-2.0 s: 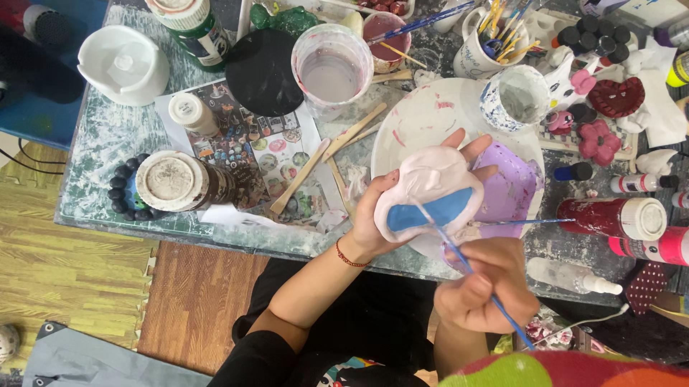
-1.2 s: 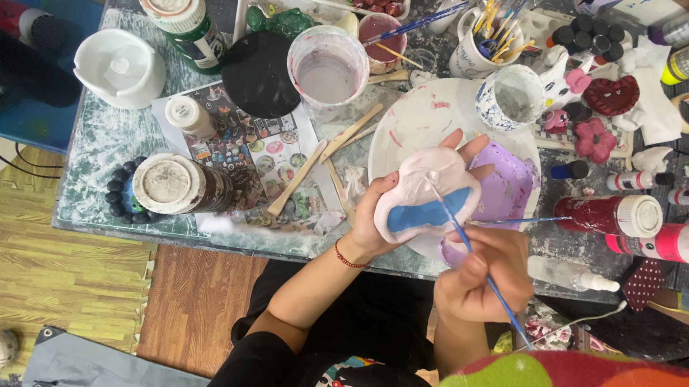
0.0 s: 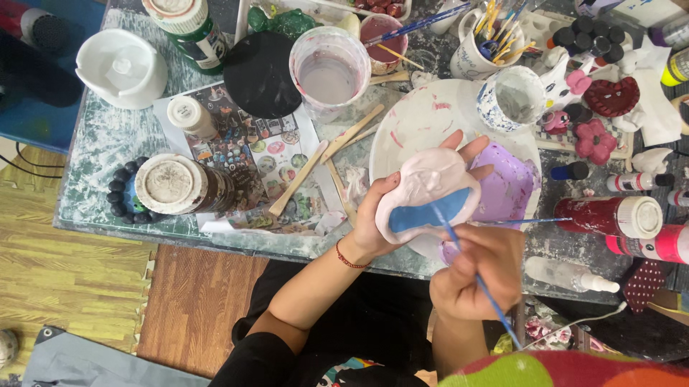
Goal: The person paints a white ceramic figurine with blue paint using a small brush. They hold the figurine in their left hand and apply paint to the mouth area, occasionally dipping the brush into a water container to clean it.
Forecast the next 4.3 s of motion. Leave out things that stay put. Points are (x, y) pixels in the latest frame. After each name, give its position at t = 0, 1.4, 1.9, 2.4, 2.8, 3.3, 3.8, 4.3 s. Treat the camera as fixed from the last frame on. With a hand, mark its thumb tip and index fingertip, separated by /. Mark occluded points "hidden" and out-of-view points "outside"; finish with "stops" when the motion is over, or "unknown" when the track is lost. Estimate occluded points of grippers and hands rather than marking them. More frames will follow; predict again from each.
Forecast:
thin blue-handled paintbrush: (476, 273) (471, 275) (483, 261) (487, 265) (492, 273) (503, 269) (508, 265) (500, 268)
right hand: (462, 249)/(455, 245) (467, 256)/(459, 245) (484, 257)/(484, 249) (488, 259)/(487, 251) (488, 259)/(502, 255) (489, 244)/(502, 243) (492, 240)/(503, 239) (491, 248)/(497, 245)

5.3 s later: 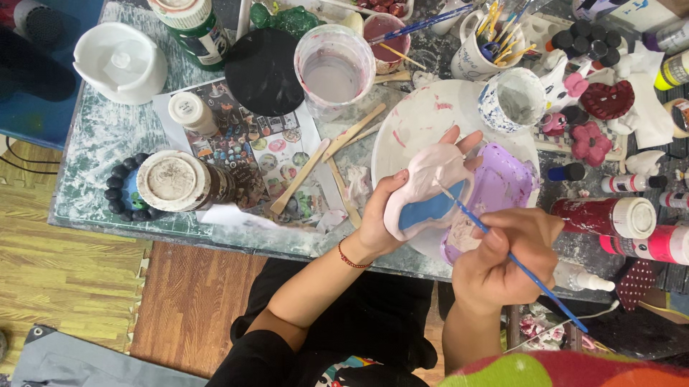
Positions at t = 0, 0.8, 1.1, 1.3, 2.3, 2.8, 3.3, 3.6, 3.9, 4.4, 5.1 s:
thin blue-handled paintbrush: (509, 256) (498, 276) (501, 271) (490, 270) (501, 265) (503, 272) (497, 272) (492, 270) (491, 275) (507, 275) (507, 268)
right hand: (494, 233)/(509, 231) (490, 260)/(484, 248) (488, 255)/(494, 247) (483, 253)/(482, 244) (491, 246)/(499, 244) (496, 256)/(491, 246) (496, 255)/(498, 251) (493, 259)/(490, 254) (494, 267)/(498, 259) (513, 273)/(520, 267) (516, 267)/(518, 262)

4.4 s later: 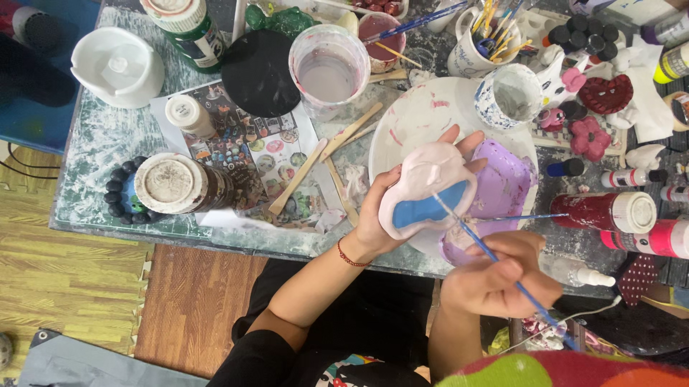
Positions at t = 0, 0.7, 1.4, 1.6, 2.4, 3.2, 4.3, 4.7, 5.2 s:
thin blue-handled paintbrush: (505, 271) (505, 264) (528, 254) (509, 255) (530, 257) (532, 279) (491, 251) (576, 292) (513, 268)
left hand: (400, 167)/(458, 127) (395, 161)/(458, 127) (394, 161)/(460, 131) (395, 161)/(463, 131) (398, 164)/(466, 133) (397, 175)/(465, 134) (402, 176)/(466, 135) (390, 169)/(470, 134) (396, 177)/(474, 140)
right hand: (510, 269)/(517, 263) (514, 262)/(516, 258) (531, 243)/(535, 243) (514, 251)/(517, 246) (539, 247)/(540, 246) (521, 259)/(525, 228) (462, 215)/(471, 208) (617, 339)/(572, 281) (528, 253)/(493, 243)

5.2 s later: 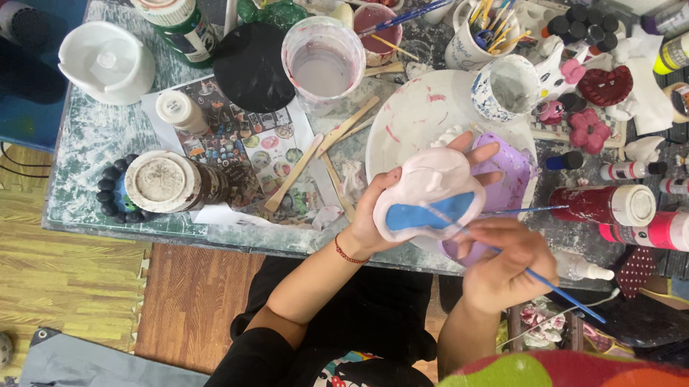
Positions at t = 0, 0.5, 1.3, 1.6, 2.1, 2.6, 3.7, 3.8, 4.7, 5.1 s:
pale pink ceramic figurine with blue hollow: (430, 197) (429, 197) (430, 195) (426, 191) (403, 170) (368, 157) stops
thin blue-handled paintbrush: (514, 263) (544, 268) (523, 280) (550, 287) (616, 154) (432, 6) (394, 13) (393, 13) (330, 65) (318, 40)
left hand: (393, 173)/(473, 134) (393, 171)/(473, 134) (393, 167)/(473, 135) (387, 161)/(462, 132) (362, 138)/(416, 101) (320, 136)/(362, 95) (324, 133)/(368, 95) (324, 134)/(367, 96) (325, 137)/(370, 108) (321, 137)/(363, 101)
right hand: (528, 248)/(493, 238) (551, 241)/(517, 228) (554, 275)/(514, 260) (570, 284)/(540, 258) (637, 142)/(625, 146) outside (385, 7)/(393, 8) (387, 8)/(394, 9) (321, 75)/(324, 71) (309, 52)/(321, 34)

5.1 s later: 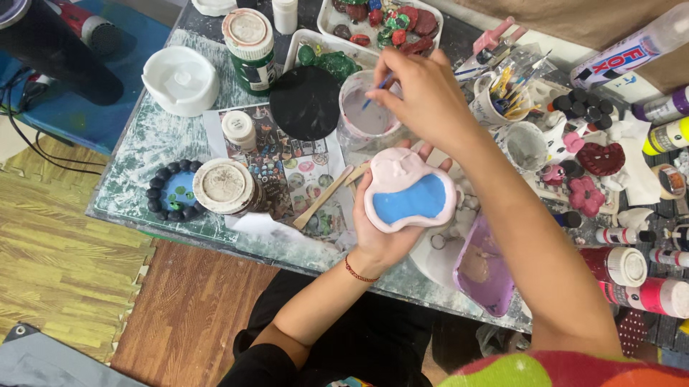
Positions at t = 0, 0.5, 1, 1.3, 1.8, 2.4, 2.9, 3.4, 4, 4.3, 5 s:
pale pink ceramic figurine with blue hollow: (407, 190) (410, 190) (411, 191) (412, 191) (401, 188) (385, 179) (410, 193) (391, 191) (351, 188) (349, 186) (359, 186)
thin blue-handled paintbrush: (378, 88) (377, 97) (377, 102) (404, 95) (598, 253) (596, 338) (615, 363) (488, 335) (389, 253) (391, 256) (405, 278)
left hand: (368, 167)/(409, 141) (371, 169)/(414, 151) (373, 167)/(415, 150) (373, 166)/(416, 137) (360, 169)/(404, 140) (354, 160)/(388, 129) (379, 167)/(419, 136) (351, 169)/(390, 133) (300, 167)/(340, 119) (297, 166)/(338, 119) (309, 167)/(350, 120)
right hand: (369, 96)/(381, 83) (367, 110)/(373, 102) (371, 107)/(376, 102) (411, 93)/(417, 87) (628, 273)/(640, 274) (605, 363)/(611, 364) outside (493, 356)/(503, 349) (394, 269)/(402, 267) (394, 270)/(402, 268) (408, 288)/(418, 292)

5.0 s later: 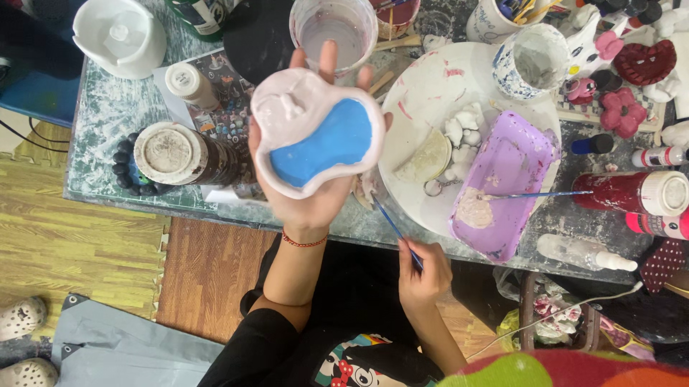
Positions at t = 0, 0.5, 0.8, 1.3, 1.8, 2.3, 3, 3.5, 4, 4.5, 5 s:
pale pink ceramic figurine with blue hollow: (315, 132) (331, 133) (332, 131) (338, 133) (342, 130) (387, 151) (416, 166) (415, 165) (439, 193) (460, 221) (461, 222)
thin blue-handled paintbrush: (397, 230) (410, 240) (412, 245) (418, 252) (463, 287) (526, 297) (543, 277) (546, 276) (574, 282) (608, 276) (568, 258)
left hand: (246, 115)/(295, 49) (267, 113)/(316, 51) (267, 111)/(316, 52) (275, 111)/(324, 55) (281, 111)/(329, 53) (333, 123)/(387, 73) (367, 136)/(426, 87) (367, 134)/(428, 88) (387, 139)/(481, 119) (428, 172)/(522, 160) (437, 183)/(527, 168)
right hand: (401, 240)/(412, 243) (420, 249)/(420, 253) (415, 256)/(422, 251) (429, 263)/(428, 266) (476, 303)/(481, 301) (559, 313)/(548, 311) (567, 294)/(571, 290) (595, 290)/(574, 288) (628, 306)/(601, 296) (667, 306)/(644, 286) (617, 280)/(605, 264)

